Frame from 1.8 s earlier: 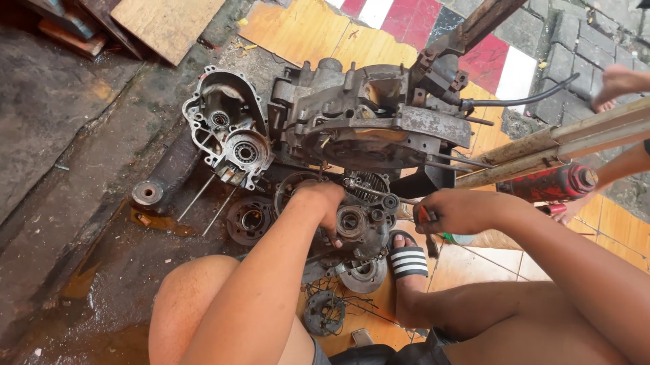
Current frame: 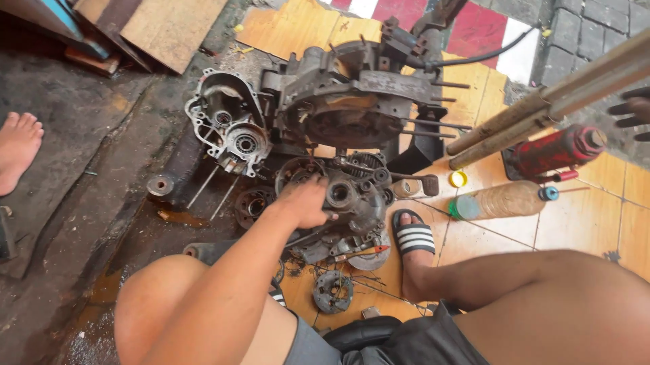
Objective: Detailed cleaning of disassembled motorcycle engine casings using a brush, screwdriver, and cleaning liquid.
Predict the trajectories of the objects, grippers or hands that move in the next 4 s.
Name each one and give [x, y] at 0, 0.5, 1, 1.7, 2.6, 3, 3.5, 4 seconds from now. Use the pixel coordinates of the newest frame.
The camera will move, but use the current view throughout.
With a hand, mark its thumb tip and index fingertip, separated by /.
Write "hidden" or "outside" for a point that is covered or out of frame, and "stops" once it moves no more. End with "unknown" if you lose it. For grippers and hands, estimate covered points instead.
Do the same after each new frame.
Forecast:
plastic squirt bottle with blue cap: [503, 201] [503, 201] [508, 197] [477, 196] [486, 198] [498, 202] [505, 201] [496, 213]
left hand: [337, 218]/[327, 182] [346, 217]/[333, 177] [343, 218]/[335, 175] [335, 215]/[330, 166] [333, 210]/[341, 175] stops

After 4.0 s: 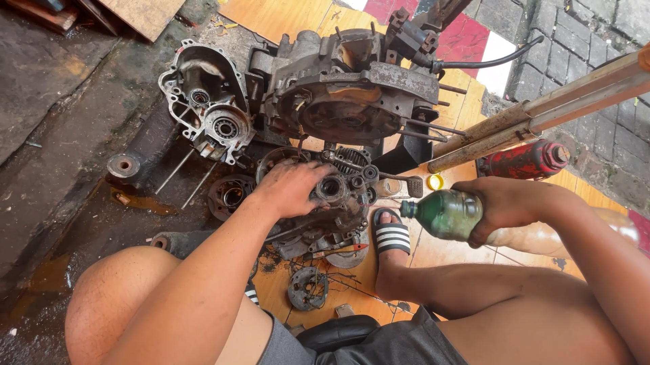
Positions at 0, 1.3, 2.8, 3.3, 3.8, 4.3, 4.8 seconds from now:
orange-handled cleaning brush: [339, 249] [339, 249] [339, 249] [339, 249] [339, 249] [335, 252] [372, 263]
plastic squirt bottle with blue cap: [495, 218] [495, 223] [500, 203] [477, 203] stops
greasy engine casing with gears: [327, 203] [326, 204] [348, 206] [347, 206] [339, 210] [331, 214] [332, 217]
left hand: [320, 205]/[333, 166] [318, 205]/[332, 165] [332, 208]/[340, 169] [331, 205]/[335, 174] [326, 207]/[336, 176] [327, 207]/[332, 178] [344, 214]/[343, 181]
right hand: [474, 247]/[455, 207] [470, 251]/[459, 216] [499, 210]/[523, 188] [473, 210]/[507, 198] [495, 277]/[486, 265] [353, 268]/[349, 258] [392, 273]/[389, 257]

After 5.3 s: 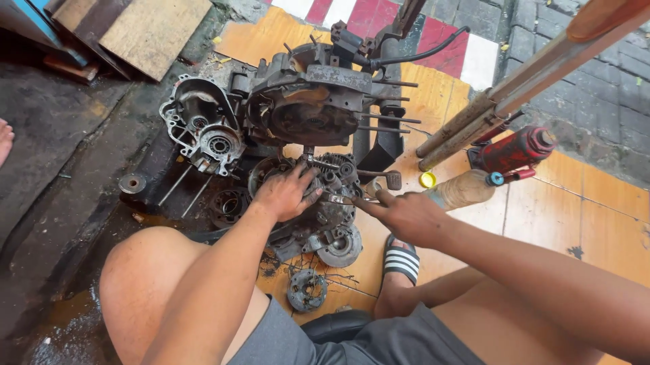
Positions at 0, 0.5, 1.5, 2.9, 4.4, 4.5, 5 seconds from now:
orange-handled cleaning brush: [353, 202] [366, 208] [357, 205] [369, 192] [372, 190] [370, 196] [358, 191]
right hand: [378, 215]/[359, 204] [385, 219]/[367, 206] [372, 212]/[359, 204] [375, 199]/[369, 195] [382, 190]/[373, 187] [381, 193]/[371, 192] [373, 196]/[364, 197]

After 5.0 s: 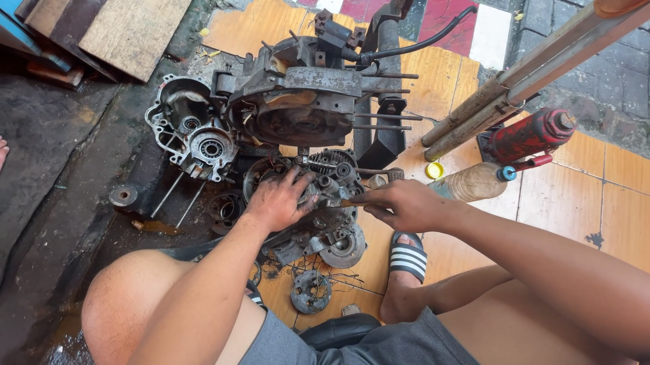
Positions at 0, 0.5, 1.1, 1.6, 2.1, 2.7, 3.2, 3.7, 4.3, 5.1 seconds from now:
orange-handled cleaning brush: [353, 203] [367, 212] [358, 204] [357, 202] [356, 198] [364, 206] [355, 207] [355, 220] [352, 238] [349, 204]
greasy engine casing with gears: [311, 202] [312, 200] [312, 201] [311, 202] [312, 202] [312, 202] [311, 205] [306, 216] [304, 214] [303, 204]
left hand: [314, 201]/[313, 178] [314, 200]/[313, 178] [315, 201]/[313, 178] [315, 201]/[313, 178] [315, 200]/[313, 178] [315, 200]/[313, 178] [317, 201]/[314, 178] [318, 200]/[313, 174] [319, 199]/[315, 173] [311, 186]/[307, 164]
right hand: [369, 211]/[360, 211] [372, 216]/[370, 216] [371, 214]/[364, 212] [370, 209]/[360, 207] [369, 207]/[363, 205] [372, 211]/[368, 211] [371, 213]/[363, 211] [375, 231]/[373, 215] [358, 239]/[354, 233] [353, 208]/[351, 204]

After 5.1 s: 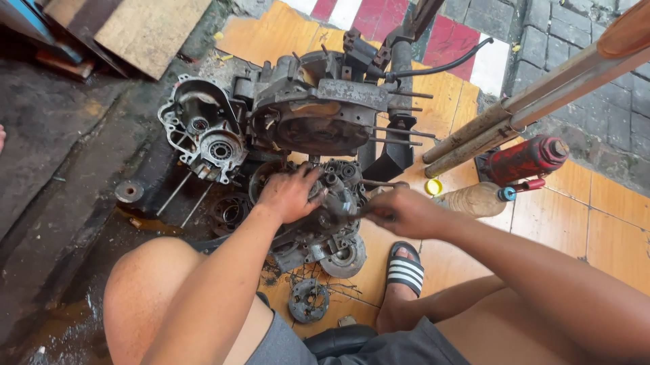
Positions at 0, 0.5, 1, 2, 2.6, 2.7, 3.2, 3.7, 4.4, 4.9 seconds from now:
orange-handled cleaning brush: [364, 214] [371, 226] [376, 204] [376, 174] [414, 170] [412, 171] [422, 173] [426, 177] [422, 200] [386, 240]
left hand: [323, 194]/[319, 172] [323, 194]/[319, 169] [323, 192]/[319, 169] [324, 194]/[319, 170] [342, 197]/[339, 171] [346, 195]/[343, 172] [349, 185]/[344, 166] [348, 181]/[343, 169] stops
right hand: [367, 217]/[365, 213] [365, 233]/[363, 226] [377, 215]/[372, 204] [370, 178]/[366, 174] [409, 172]/[401, 168] [407, 172]/[400, 167] [417, 176]/[408, 172] [423, 179]/[413, 177] [422, 200]/[414, 200] [396, 260]/[381, 250]

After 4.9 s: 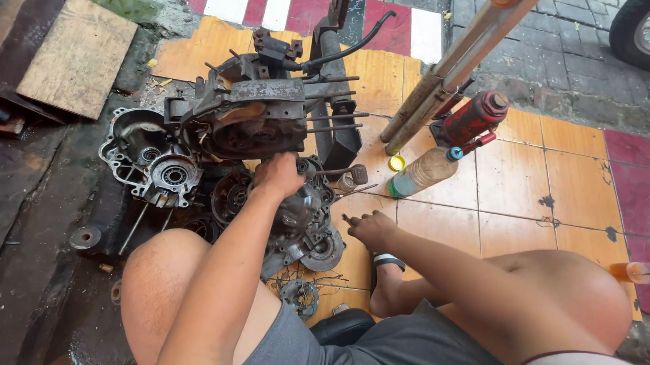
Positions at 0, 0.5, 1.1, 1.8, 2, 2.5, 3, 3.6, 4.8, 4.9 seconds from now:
greasy engine casing with gears: [284, 206] [284, 209] [281, 206] [273, 211] [268, 205] [268, 205] [268, 205] [268, 205] [261, 206] [262, 207]
dark-handled screwdriver: [352, 192] [352, 192] [349, 193] [366, 212] [369, 212] [367, 213] [323, 203] [292, 201] [333, 152] [324, 155]
left hand: [302, 176]/[296, 169] [303, 177]/[295, 171] [299, 178]/[300, 173] [277, 175]/[277, 157] [306, 194]/[311, 175] [348, 235]/[343, 223] [317, 222]/[303, 235] [304, 222]/[305, 198] [274, 205]/[264, 176] [275, 205]/[265, 176]
right hand: [369, 241]/[354, 235] [367, 248]/[357, 239] [333, 215]/[330, 199] [357, 218]/[358, 208] [364, 217]/[364, 208] [369, 221]/[369, 210] [338, 199]/[334, 191] [293, 198]/[301, 167] [330, 160]/[334, 165] [324, 159]/[327, 164]

